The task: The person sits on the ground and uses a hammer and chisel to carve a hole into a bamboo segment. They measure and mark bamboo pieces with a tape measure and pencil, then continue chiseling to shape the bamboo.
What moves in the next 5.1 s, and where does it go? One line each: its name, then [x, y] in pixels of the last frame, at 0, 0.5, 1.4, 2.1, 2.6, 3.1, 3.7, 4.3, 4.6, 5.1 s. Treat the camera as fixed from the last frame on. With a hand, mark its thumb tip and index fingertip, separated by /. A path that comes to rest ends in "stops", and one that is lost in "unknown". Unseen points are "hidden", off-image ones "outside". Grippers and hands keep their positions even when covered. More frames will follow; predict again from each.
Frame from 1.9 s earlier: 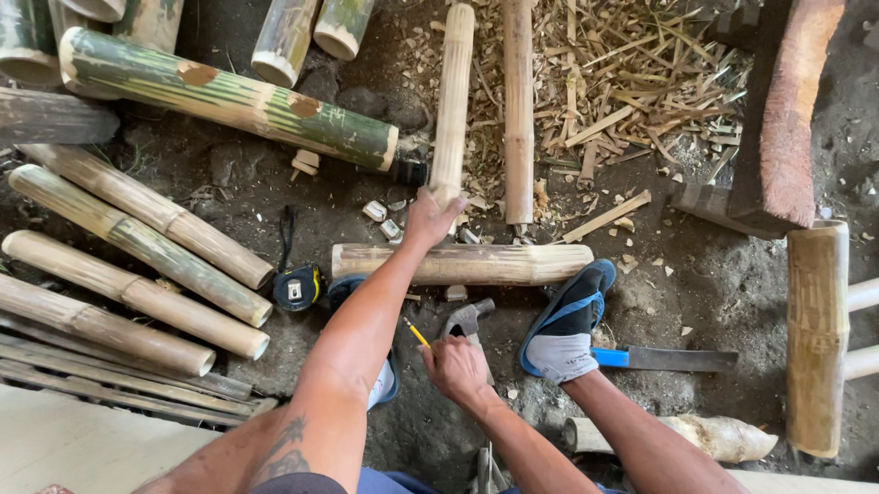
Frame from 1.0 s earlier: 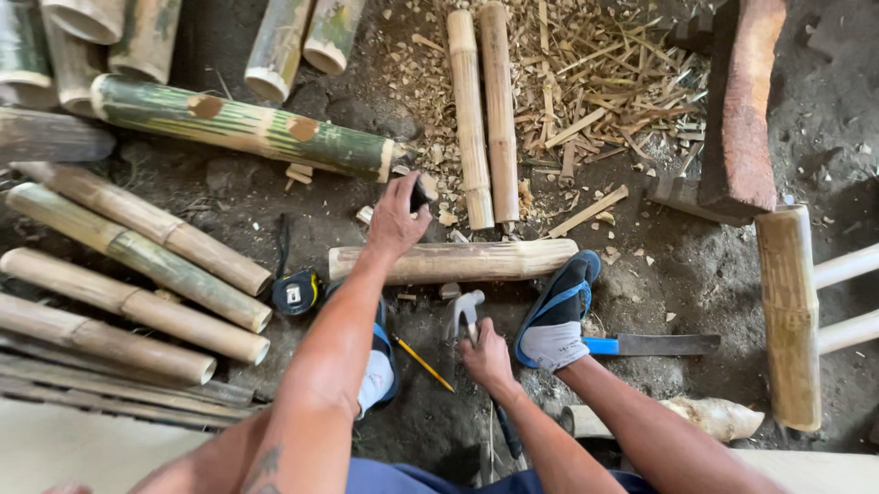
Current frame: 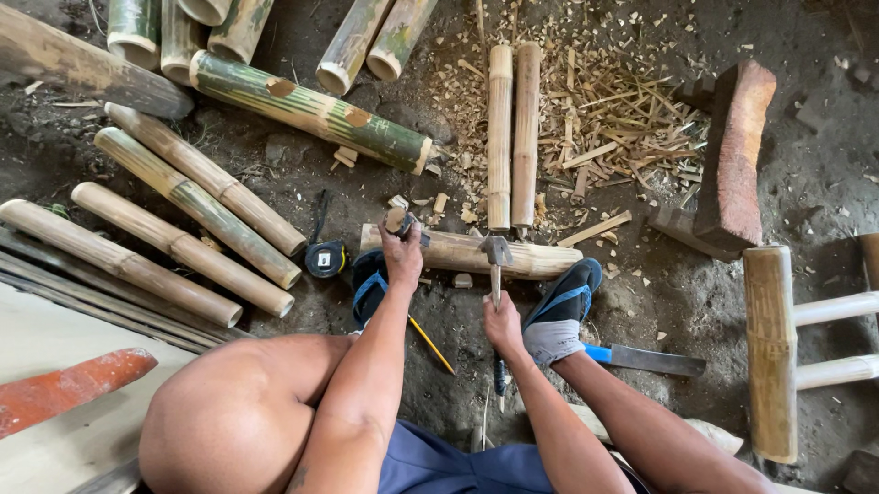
claw hammer with wooden handle: [497, 305] [451, 227] [378, 178] [520, 280] [447, 165] [490, 258] [509, 297] [521, 303] [529, 300] [576, 277]
chisel with black-wrapped wooden handle: [404, 229] [410, 246] [402, 246] [412, 233] [405, 247] [412, 228] [429, 198] [473, 201] [484, 206] [488, 234]
left hand: [419, 224]/[400, 212] [424, 243]/[407, 227] [431, 240]/[409, 222] [424, 233]/[407, 220] [422, 245]/[415, 238] [426, 219]/[418, 216] [446, 194]/[428, 187] [489, 206]/[475, 185] [501, 222]/[487, 190] [488, 257]/[501, 225]
right hand: [487, 297]/[492, 299] [447, 234]/[447, 223] [395, 200]/[397, 195] [509, 269]/[511, 264] [448, 181]/[450, 170] [486, 264]/[489, 258] [499, 303]/[499, 299] [509, 303]/[511, 298] [516, 299]/[518, 295] [555, 281]/[561, 274]

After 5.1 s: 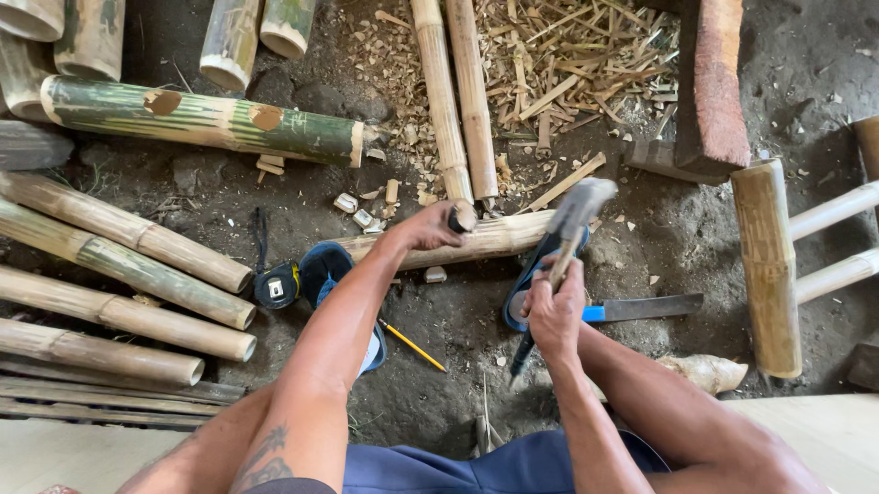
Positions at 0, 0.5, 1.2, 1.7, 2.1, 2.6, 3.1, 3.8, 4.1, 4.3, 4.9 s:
claw hammer with wooden handle: [559, 272] [637, 253] [496, 285] [495, 299] [494, 305] [496, 301] [442, 221] [400, 231] [348, 204] [407, 233] [491, 306]
chisel with black-wrapped wooden handle: [459, 221] [468, 221] [465, 226] [365, 201] [367, 220] [402, 219] [388, 225] [371, 237] [370, 235] [374, 233] [363, 229]
left hand: [463, 246]/[473, 204] [470, 249]/[482, 211] [468, 247]/[470, 238] [386, 198]/[360, 182] [384, 213]/[354, 197] [425, 228]/[413, 197] [404, 223]/[390, 210] [393, 231]/[374, 213] [393, 228]/[377, 215] [393, 224]/[382, 215] [376, 213]/[351, 216]
right hand: [537, 275]/[542, 267] [602, 257]/[607, 250] [487, 280]/[492, 278] [485, 301]/[486, 297] [483, 304]/[483, 300] [485, 299]/[485, 295] [443, 231]/[437, 206] [391, 229]/[390, 220] [366, 216]/[369, 213] [411, 236]/[412, 227] [482, 306]/[484, 301]

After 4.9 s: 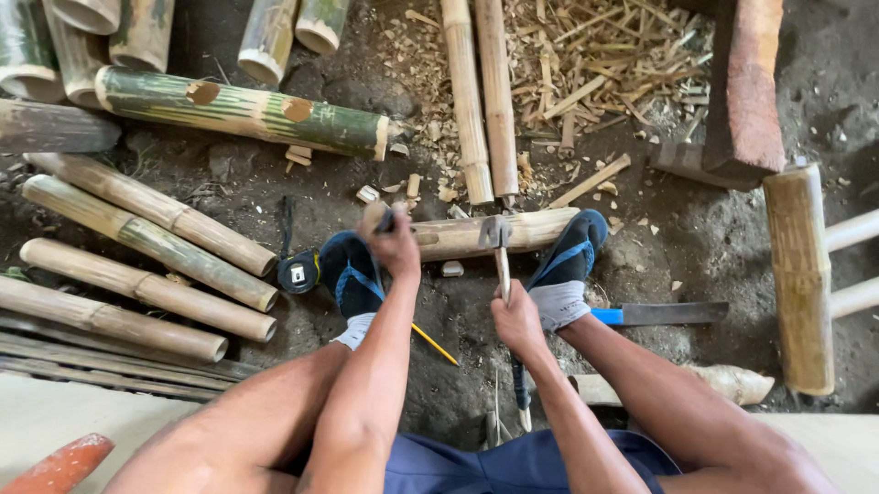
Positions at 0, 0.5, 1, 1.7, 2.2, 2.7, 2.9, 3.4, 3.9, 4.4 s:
claw hammer with wooden handle: [507, 302] [503, 302] [507, 299] [543, 269] [496, 275] [506, 285] [510, 300] [503, 314] [508, 313] [442, 245]
chisel with black-wrapped wooden handle: [385, 224] [383, 217] [437, 177] [469, 217] [460, 223] [434, 218] [442, 178] [380, 241] [395, 237] [393, 240]
left hand: [398, 208]/[374, 210] [400, 200]/[371, 205] [464, 184]/[450, 163] [476, 239]/[485, 195] [472, 244]/[484, 202] [451, 228]/[443, 203] [467, 184]/[457, 169] [397, 239]/[369, 225] [415, 246]/[395, 226] [413, 238]/[398, 224]
right hand: [498, 301]/[500, 297] [496, 304]/[496, 299] [500, 302]/[500, 298] [526, 270]/[529, 265] [498, 265]/[504, 260] [497, 285]/[502, 281] [501, 300]/[505, 297] [494, 314]/[497, 310] [497, 313]/[501, 306] [428, 241]/[431, 231]

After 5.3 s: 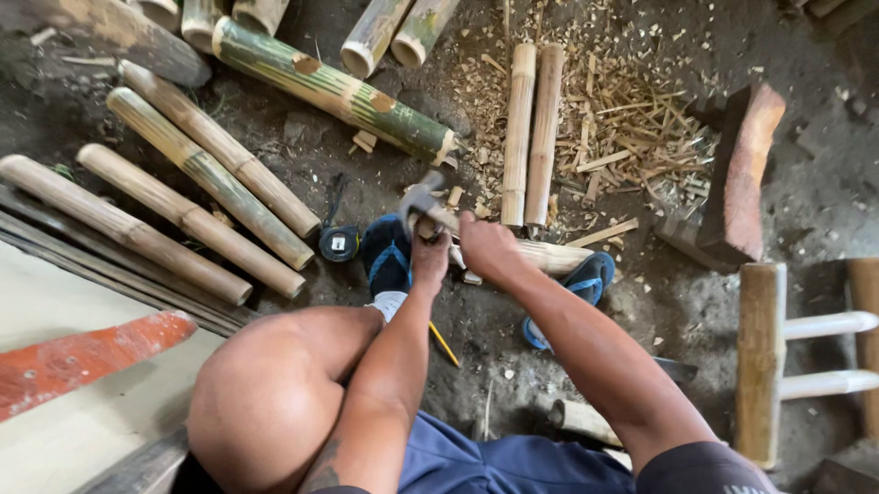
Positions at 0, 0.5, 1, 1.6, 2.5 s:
claw hammer with wooden handle: [474, 236] [471, 232] [550, 293] [544, 308] [592, 277]
chisel with black-wrapped wooden handle: [430, 232] [427, 231] [441, 171] [501, 196] [501, 196]
left hand: [447, 228]/[433, 216] [447, 232]/[431, 218] [453, 164]/[427, 150] [509, 218]/[508, 178] [507, 219]/[509, 177]
right hand: [469, 235]/[471, 224] [471, 228]/[472, 232] [543, 287]/[547, 281] [533, 305]/[535, 299] [576, 274]/[582, 270]

